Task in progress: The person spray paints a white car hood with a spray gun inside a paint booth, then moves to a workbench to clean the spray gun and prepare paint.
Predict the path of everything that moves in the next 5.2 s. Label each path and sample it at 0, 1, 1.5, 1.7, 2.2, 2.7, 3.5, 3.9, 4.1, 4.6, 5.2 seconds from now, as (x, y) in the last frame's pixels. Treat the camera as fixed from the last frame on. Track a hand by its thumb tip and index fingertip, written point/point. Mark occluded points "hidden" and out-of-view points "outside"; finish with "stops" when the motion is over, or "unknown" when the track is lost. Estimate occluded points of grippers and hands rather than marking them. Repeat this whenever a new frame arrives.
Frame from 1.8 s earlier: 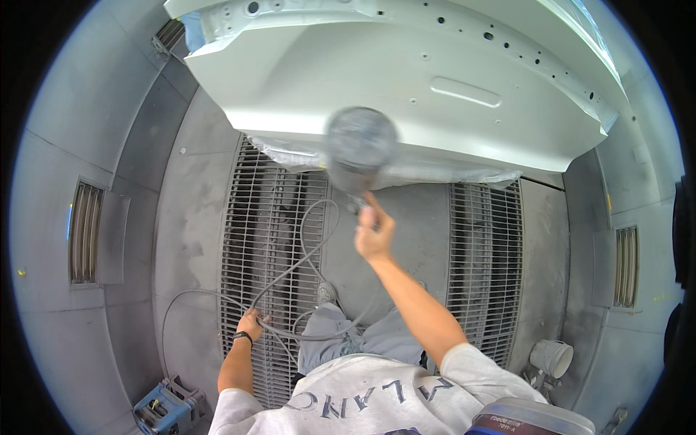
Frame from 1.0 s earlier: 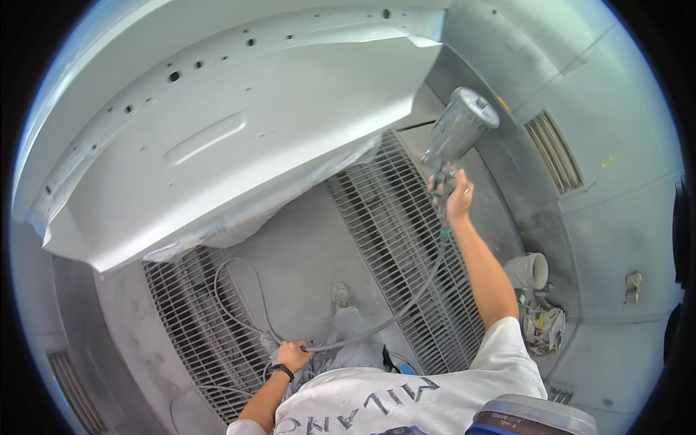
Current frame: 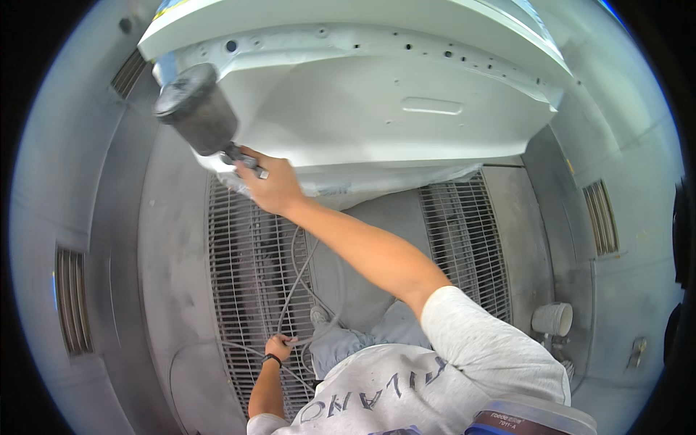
gray spray gun with paint cup: (213, 128) (529, 132) (335, 57) (511, 94) (597, 140) (575, 69) (594, 49) (588, 41) (571, 25) outside outside
gray air hose with green coupler: (288, 299) (396, 317) (358, 308) (400, 301) (482, 270) (488, 250) (539, 240) (536, 231) (535, 256) (508, 255) (503, 266)
left hand: (297, 340)/(289, 343) (353, 307)/(349, 302) (319, 313)/(317, 307) (352, 301)/(347, 295) (449, 275)/(437, 272) (462, 259)/(450, 256) (499, 243)/(497, 241) (484, 242)/(481, 241) (468, 257)/(468, 253) (423, 273)/(428, 264) (421, 270)/(423, 265)
right hand: (241, 166)/(244, 149) (524, 162)/(517, 159) (368, 110)/(357, 98) (518, 125)/(501, 122) (594, 152)/(586, 154) (590, 106)/(571, 97) (602, 40)/(592, 47) (593, 48)/(593, 64) (582, 31)/(584, 52) unknown

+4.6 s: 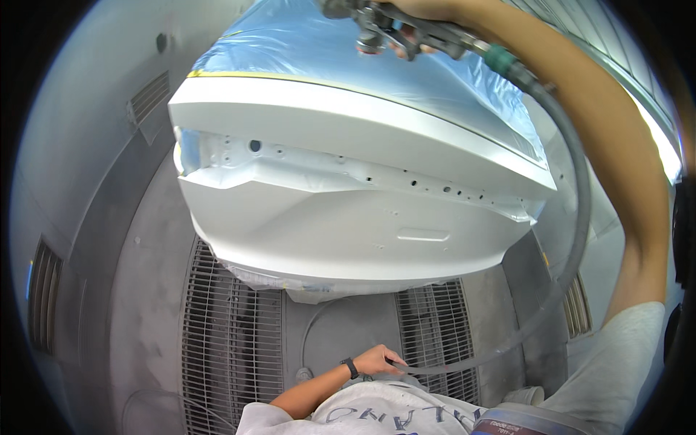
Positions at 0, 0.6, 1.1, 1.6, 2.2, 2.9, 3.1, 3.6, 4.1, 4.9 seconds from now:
gray spray gun with paint cup: (386, 22) (529, 95) (592, 169) (510, 156) (560, 234) (553, 242) (535, 248) (504, 253) (189, 194) (320, 306)
gray air hose with green coupler: (478, 360) (474, 367) (483, 353) (383, 405) (370, 391) (361, 379) (345, 389) (286, 385) (220, 387) (204, 377)
left hand: (400, 374)/(405, 367) (398, 371)/(400, 366) (420, 367)/(417, 364) (321, 374)/(325, 370) (304, 373)/(305, 371) (279, 374)/(271, 363) (277, 376)/(272, 368) (211, 360)/(206, 358) (171, 363)/(166, 358) (166, 344)/(162, 340)
right hand: outside/(383, 11) (547, 88)/(537, 113) (592, 176)/(590, 192) (526, 204)/(509, 195) (558, 253)/(545, 245) (546, 262)/(530, 256) (535, 275)/(518, 264) (478, 281)/(469, 285) (184, 237)/(203, 225) (293, 333)/(297, 328)

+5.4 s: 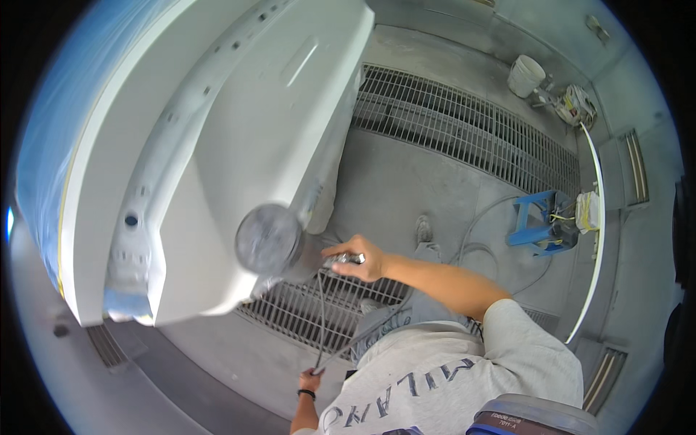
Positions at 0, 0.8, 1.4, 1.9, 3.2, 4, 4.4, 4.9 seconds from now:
gray spray gun with paint cup: (288, 250) outside outside (469, 25) (461, 47) (414, 47) (372, 27) (390, 22)
gray air hose with green coupler: (350, 345) (407, 193) (507, 87) (453, 60) (439, 43) (405, 66) (420, 50) (420, 50)
left hand: (325, 370)/(314, 372) (422, 172)/(411, 183) (485, 66)/(480, 61) (476, 23)/(479, 25) (463, 47)/(462, 49) (431, 41)/(430, 45) (373, 20)/(376, 25) (388, 15)/(390, 18)
right hand: (334, 266)/(321, 252) (438, 8)/(433, 11) (518, 9)/(517, 10) (497, 31)/(486, 17) (435, 7)/(430, 6) (422, 18)/(423, 22) (368, 4)/(368, 7) outside/(320, 1)

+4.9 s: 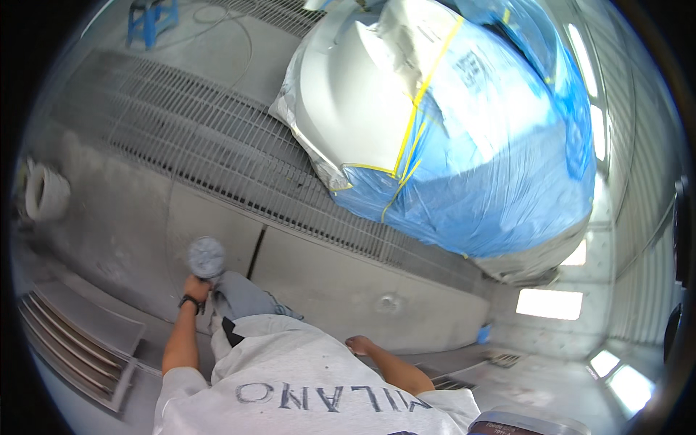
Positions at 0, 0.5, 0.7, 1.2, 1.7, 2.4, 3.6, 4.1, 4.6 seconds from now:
gray spray gun with paint cup: (207, 261) (204, 313) (205, 319) (199, 311) (231, 331) (194, 310) (196, 337) (247, 355) (261, 357)
left hand: (209, 284)/(206, 280) (213, 329)/(212, 332) (216, 334)/(216, 336) (214, 330)/(212, 329) (251, 340)/(246, 341) (218, 334)/(212, 332) (223, 348)/(217, 347) (244, 344)/(237, 340) (253, 344)/(252, 344)
right hand: (343, 346)/(343, 344) (326, 320)/(326, 320) (324, 318)/(324, 318) (329, 303)/(328, 301) (366, 311)/(361, 308) (329, 322)/(328, 319) (334, 326)/(331, 323) (285, 252)/(286, 252) (179, 272)/(177, 271)

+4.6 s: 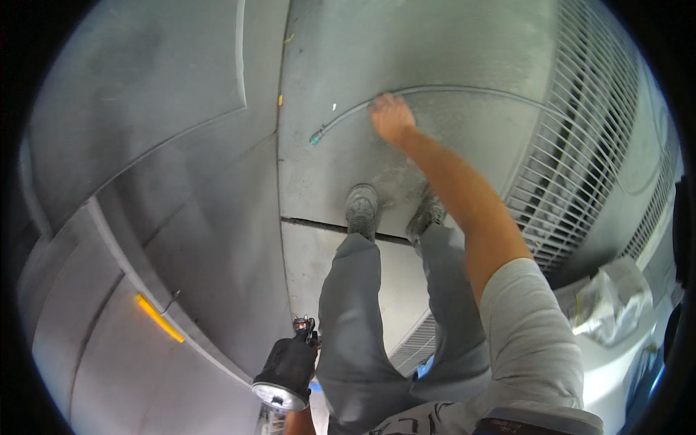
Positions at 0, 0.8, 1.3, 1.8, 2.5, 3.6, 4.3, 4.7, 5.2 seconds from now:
gray spray gun with paint cup: (289, 368) hidden hidden hidden hidden hidden outside outside outside
gray air hose with green coupler: (478, 90) hidden (611, 409) hidden hidden hidden (610, 221) (595, 203) (596, 186)

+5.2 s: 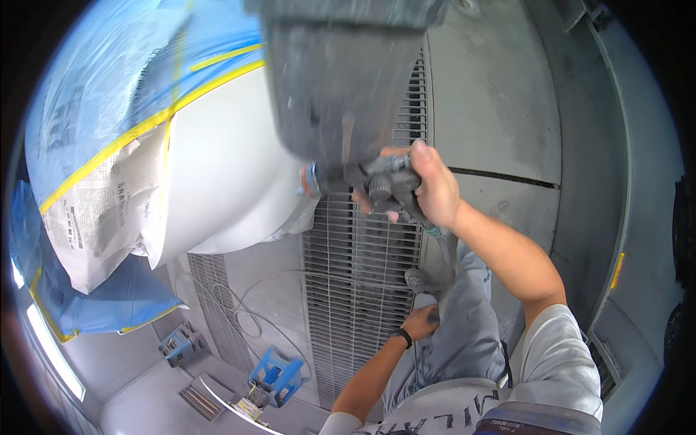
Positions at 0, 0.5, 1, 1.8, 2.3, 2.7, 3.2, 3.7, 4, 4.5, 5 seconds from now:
gray spray gun with paint cup: (343, 136) (420, 65) (423, 75) (252, 66) (442, 39) (436, 68) (440, 47) (445, 80) (424, 103) (268, 266) (383, 78)
gray air hose with green coupler: (391, 284) (393, 261) (398, 249) (414, 202) (397, 231) (419, 214) (444, 196) (454, 222) (452, 246) (415, 291) (424, 259)
left hand: (436, 325)/(434, 306) (416, 345)/(411, 331) (433, 338)/(432, 324) (433, 334)/(431, 321) (437, 333)/(434, 321) (428, 321)/(424, 311) (412, 234)/(402, 226) (399, 216)/(393, 209) (404, 208)/(398, 201) stops
right hand: (418, 128)/(364, 151) (432, 85)/(417, 90) (438, 100)/(416, 102) (388, 63)/(307, 119) (458, 58)/(434, 65) (469, 81)/(437, 87) (474, 65)/(440, 63) (480, 106)/(442, 91) (478, 136)/(420, 101) (269, 281)/(287, 243) (418, 97)/(366, 77)

